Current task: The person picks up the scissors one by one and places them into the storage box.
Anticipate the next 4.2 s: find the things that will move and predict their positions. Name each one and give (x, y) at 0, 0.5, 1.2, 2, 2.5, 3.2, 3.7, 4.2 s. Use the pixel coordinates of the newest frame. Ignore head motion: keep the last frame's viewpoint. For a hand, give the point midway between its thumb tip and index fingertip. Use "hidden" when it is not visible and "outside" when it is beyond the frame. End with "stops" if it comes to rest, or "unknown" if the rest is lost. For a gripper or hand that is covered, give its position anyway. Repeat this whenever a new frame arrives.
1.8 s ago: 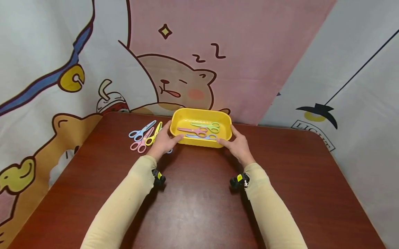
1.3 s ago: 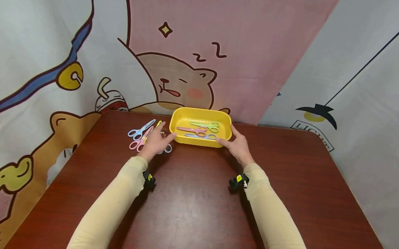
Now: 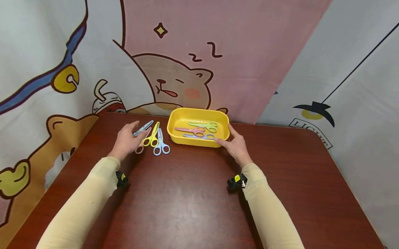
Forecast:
left hand: (146, 126) (139, 128) (137, 131) (137, 132) (137, 131) (135, 129) stops

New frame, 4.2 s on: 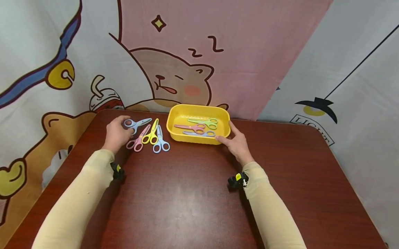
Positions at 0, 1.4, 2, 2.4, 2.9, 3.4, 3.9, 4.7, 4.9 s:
light blue scissors: (137, 124) (138, 121) (144, 119) (148, 118) (153, 116) (158, 116) (164, 115) (177, 113) (180, 112)
left hand: (134, 123) (136, 121) (140, 119) (145, 118) (149, 117) (155, 116) (161, 113) (174, 109) (176, 109)

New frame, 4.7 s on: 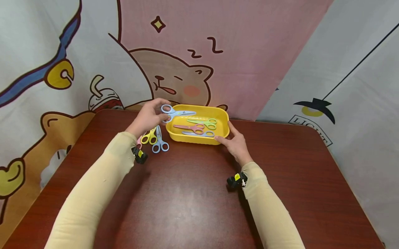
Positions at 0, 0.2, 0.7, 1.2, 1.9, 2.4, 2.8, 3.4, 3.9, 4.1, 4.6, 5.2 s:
light blue scissors: (176, 113) (179, 113) (186, 114) (193, 115) (199, 117) (199, 119) (199, 124) (199, 127) (204, 129) (206, 127) stops
left hand: (173, 110) (175, 110) (183, 109) (190, 110) (197, 112) (197, 115) (197, 119) (195, 124) (195, 127) (195, 126) (193, 121) (187, 118)

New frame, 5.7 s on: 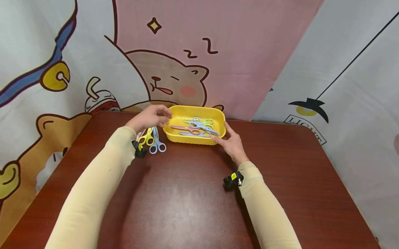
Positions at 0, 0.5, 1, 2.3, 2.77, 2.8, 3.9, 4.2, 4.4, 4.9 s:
left hand: (174, 118) (164, 121) (153, 126) (139, 139) (139, 143) stops

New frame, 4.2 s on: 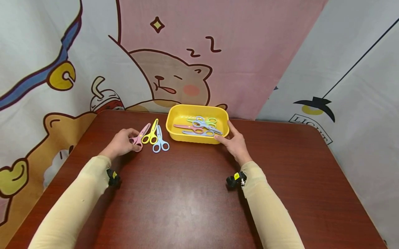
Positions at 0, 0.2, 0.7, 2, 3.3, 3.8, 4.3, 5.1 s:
pink scissors: (140, 136) (140, 137) (139, 137) (137, 133) (141, 122) (145, 119) (149, 116) (158, 113)
left hand: (144, 142) (144, 142) (142, 141) (138, 134) (141, 120) (144, 117) (147, 114) (156, 110)

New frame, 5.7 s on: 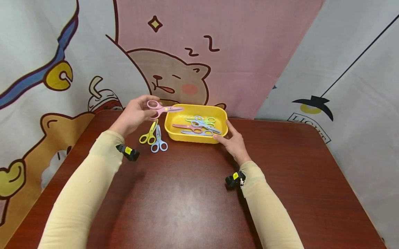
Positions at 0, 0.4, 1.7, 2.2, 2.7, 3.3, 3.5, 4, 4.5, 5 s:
pink scissors: (165, 109) (168, 108) (185, 109) (189, 111) (189, 115) (190, 119) (190, 120) (191, 125) (188, 129) (188, 129)
left hand: (162, 106) (166, 105) (185, 104) (188, 106) (189, 110) (190, 114) (190, 115) (190, 119) stops

